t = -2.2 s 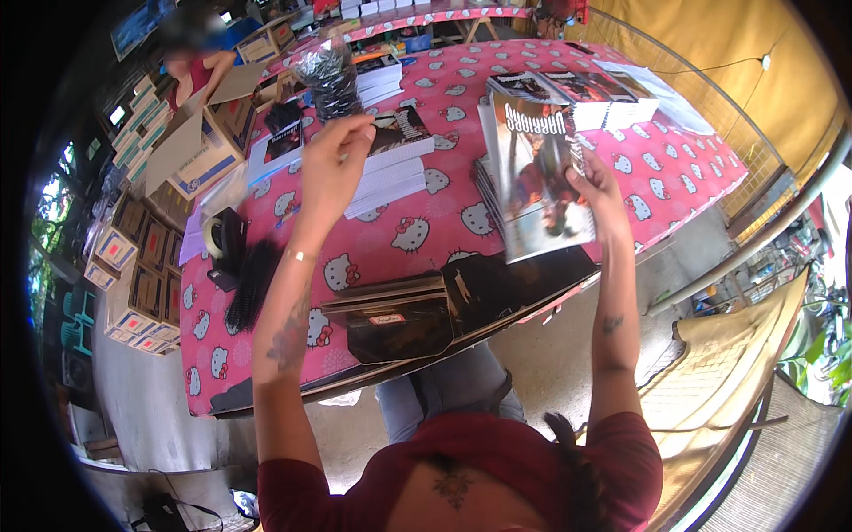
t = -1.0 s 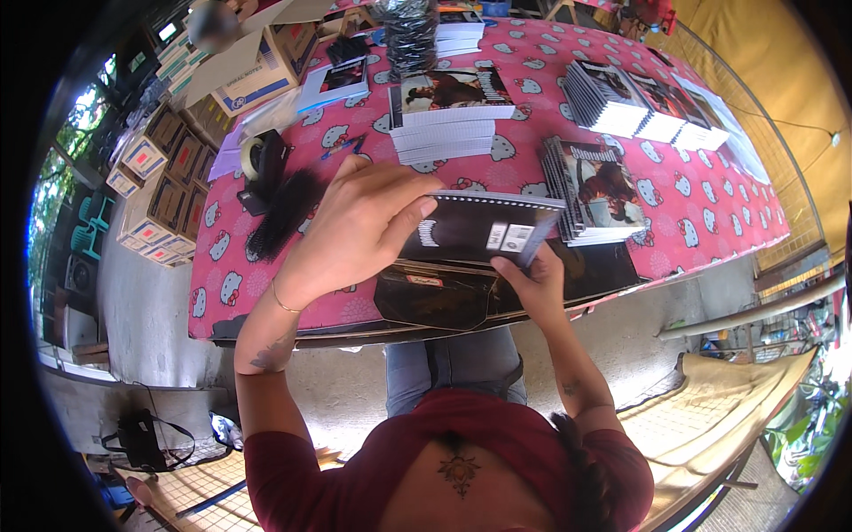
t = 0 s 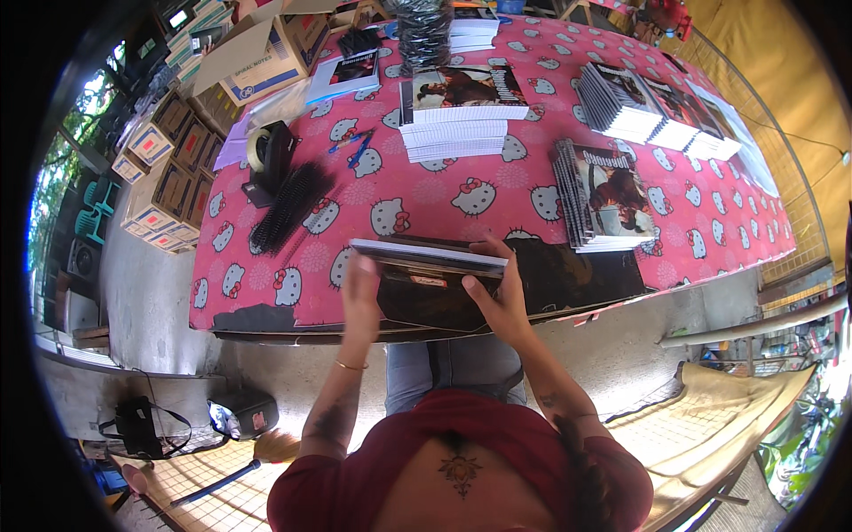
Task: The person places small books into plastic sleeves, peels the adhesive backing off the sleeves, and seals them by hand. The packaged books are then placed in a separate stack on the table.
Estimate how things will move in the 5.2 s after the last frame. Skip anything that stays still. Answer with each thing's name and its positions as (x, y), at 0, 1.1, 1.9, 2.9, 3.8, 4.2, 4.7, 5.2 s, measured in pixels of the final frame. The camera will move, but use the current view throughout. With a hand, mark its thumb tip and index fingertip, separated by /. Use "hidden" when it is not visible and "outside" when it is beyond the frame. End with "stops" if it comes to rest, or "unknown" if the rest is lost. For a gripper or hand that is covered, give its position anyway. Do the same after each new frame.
Warriors cover notebook: (429, 257) (468, 248) (468, 249) (465, 246) (464, 249) (469, 246) (463, 249) (465, 254)
black spiral binding coil: hidden (322, 220) (365, 259) (383, 243) (391, 242) (409, 239) (429, 239) (428, 241)
left hand: (356, 257)/(348, 231) (358, 213)/(354, 208) (388, 250)/(386, 237) (417, 251)/(408, 218) (451, 291)/(410, 238) (445, 258)/(404, 204) (465, 286)/(429, 230) (477, 295)/(449, 238)
right hand: (468, 279)/(487, 237) (414, 247)/(411, 234) (412, 250)/(411, 240) (444, 247)/(445, 238) (440, 244)/(446, 243) (448, 249)/(442, 236) (472, 251)/(462, 231) (470, 252)/(461, 226)

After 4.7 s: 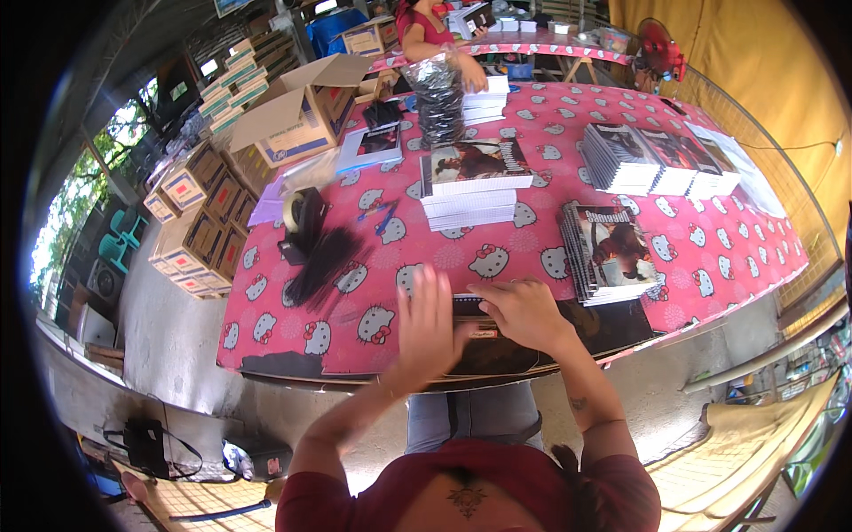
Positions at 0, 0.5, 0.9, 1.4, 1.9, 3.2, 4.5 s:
Warriors cover notebook: (477, 306) (478, 310) (482, 305) (465, 308) (449, 311) (440, 308) (612, 208)
black spiral binding coil: (446, 298) (445, 299) (469, 299) (454, 298) (440, 303) (439, 302) hidden
left hand: (479, 339)/(446, 290) (489, 346)/(464, 296) (474, 328)/(470, 298) (490, 332)/(465, 275) (492, 346)/(471, 291) (492, 340)/(481, 293) (430, 231)/(432, 211)
right hand: (484, 307)/(475, 290) (482, 307)/(474, 285) (510, 318)/(511, 285) (490, 314)/(491, 303) (482, 321)/(477, 307) (486, 321)/(487, 300) (631, 268)/(632, 242)

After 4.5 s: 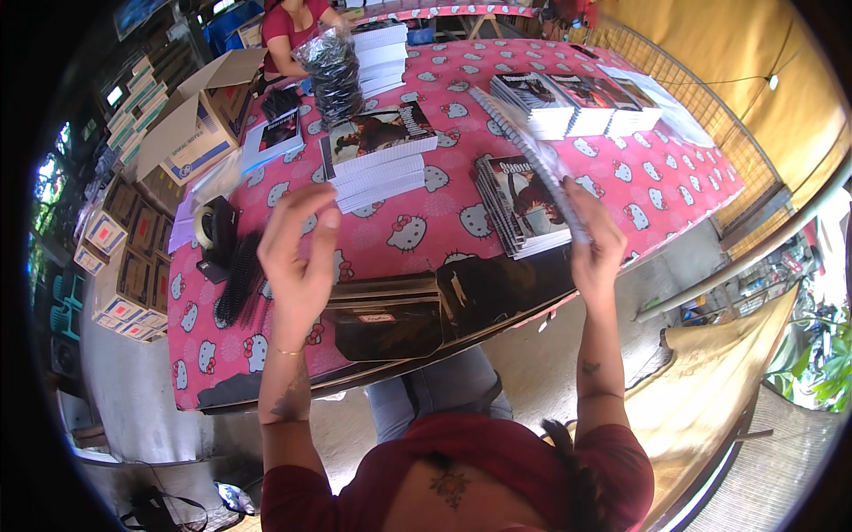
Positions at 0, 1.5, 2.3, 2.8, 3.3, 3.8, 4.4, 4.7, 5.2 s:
Warriors cover notebook: (532, 157) (534, 195) stops
Warriors cover notebook: (379, 133) (399, 265) (411, 276) (408, 278) (409, 273) (408, 275) (408, 277) (411, 275) (404, 277)
black spiral binding coil: hidden hidden (270, 281) (314, 297) (318, 301) (314, 293) (328, 289) (348, 277) (365, 277)
left hand: (337, 215)/(335, 193) (340, 254)/(352, 239) (300, 270)/(293, 259) (329, 290)/(327, 273) (336, 298)/(333, 286) (347, 290)/(341, 275) (358, 287)/(351, 274) (392, 312)/(354, 273) (408, 301)/(367, 256)
right hand: (562, 216)/(559, 189) (430, 289)/(429, 273) (444, 283)/(452, 252) (358, 292)/(353, 277) (357, 283)/(357, 278) (360, 286)/(361, 279) (381, 279)/(381, 275) (378, 275)/(380, 271) (417, 280)/(399, 265)

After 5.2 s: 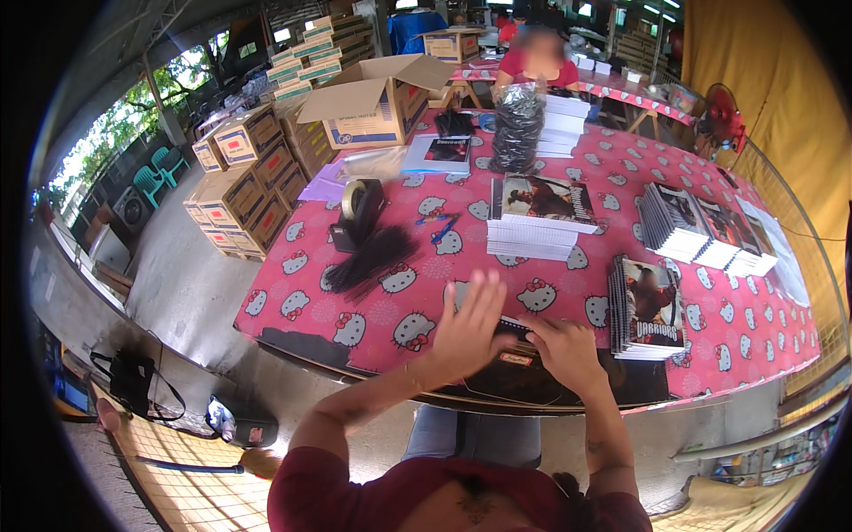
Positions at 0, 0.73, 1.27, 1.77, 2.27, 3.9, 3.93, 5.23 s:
Warriors cover notebook: (522, 332) (525, 335) (529, 339) (504, 336) (496, 337) (497, 335) (497, 332) (606, 284)
black spiral binding coil: (486, 317) (500, 322) (513, 329) (494, 325) (493, 330) (502, 330) (502, 328) hidden
left hand: (512, 353)/(496, 300) (524, 351)/(514, 298) (526, 355)/(528, 312) (522, 373)/(520, 321) (532, 382)/(530, 325) (539, 345)/(539, 336) (539, 346)/(538, 336) (557, 349)/(564, 312)
right hand: (532, 339)/(523, 320) (526, 341)/(526, 309) (546, 348)/(548, 338) (531, 345)/(534, 334) (530, 355)/(527, 335) (554, 350)/(555, 342) (556, 351)/(556, 343) (541, 390)/(595, 338)

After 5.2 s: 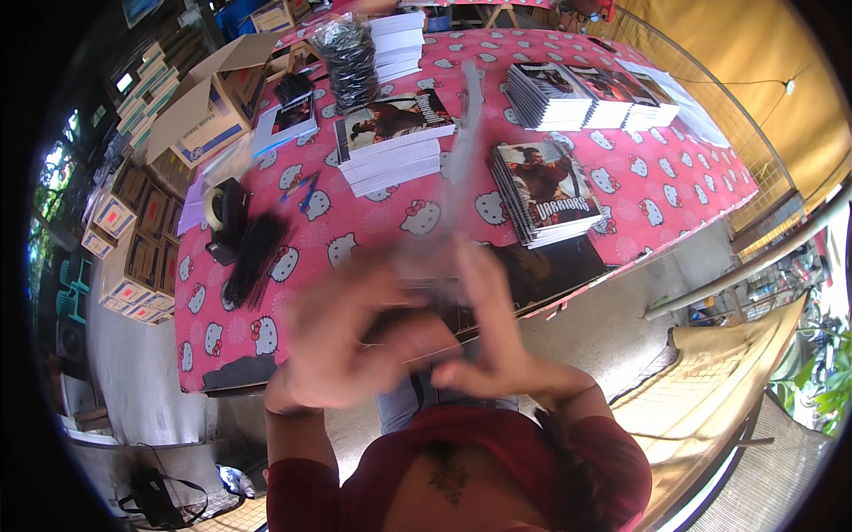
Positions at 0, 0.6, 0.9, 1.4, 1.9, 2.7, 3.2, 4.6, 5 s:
Warriors cover notebook: (459, 180) (541, 184) (548, 182) stops
Warriors cover notebook: (397, 121) (386, 119) (411, 145) (410, 251) (446, 240) (420, 265) (396, 274) (419, 259) (423, 261)
black spiral binding coil: hidden hidden hidden hidden hidden hidden (285, 265) (332, 279) (344, 275)
left hand: (414, 278)/(400, 234) (369, 152)/(372, 137) (372, 138)/(380, 124) (349, 240)/(353, 226) (376, 229)/(385, 212) (340, 277)/(339, 260) (308, 253)/(305, 249) (361, 280)/(355, 266) (366, 277)/(360, 260)
right hand: (437, 323)/(467, 245) (563, 180)/(588, 153) (487, 212)/(529, 154) (445, 284)/(443, 266) (461, 274)/(462, 266) (449, 280)/(458, 252) (400, 291)/(388, 252) (371, 275)/(372, 264) (397, 269)/(390, 260)

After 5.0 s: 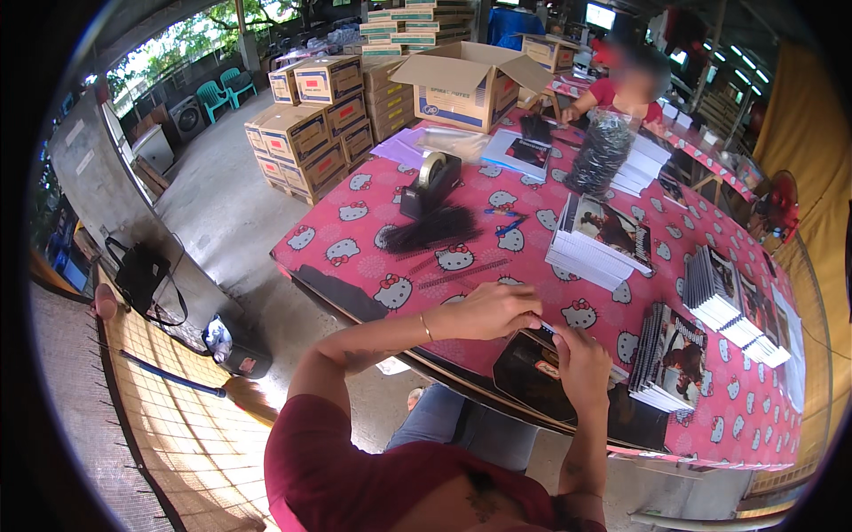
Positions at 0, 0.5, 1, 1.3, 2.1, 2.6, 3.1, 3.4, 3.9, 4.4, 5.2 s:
Warriors cover notebook: (575, 351) (575, 346) (570, 349) (572, 346) (578, 359) (573, 354) (553, 345) (543, 340) (537, 336) (541, 333) (545, 330)
black spiral binding coil: (519, 314) (532, 316) (537, 322) (549, 326) (573, 345) (569, 341) (551, 332) (545, 330) stops
left hand: (534, 329)/(539, 313) (540, 361)/(545, 313) (554, 356)/(561, 298) (557, 363)/(565, 308) (562, 367)/(572, 338) (562, 370)/(574, 328) (569, 350)/(577, 292) (566, 366)/(576, 307) (572, 380)/(578, 318) (567, 398)/(583, 350) (562, 349)/(579, 346)
right hand: (558, 342)/(558, 331) (557, 332)/(558, 326) (572, 358)/(570, 338) (573, 354)/(572, 331) (586, 380)/(599, 360) (582, 367)/(587, 360) (568, 358)/(572, 353) (562, 368)/(563, 352) (556, 364)/(559, 347) (560, 364)/(568, 345) (585, 362)/(588, 357)

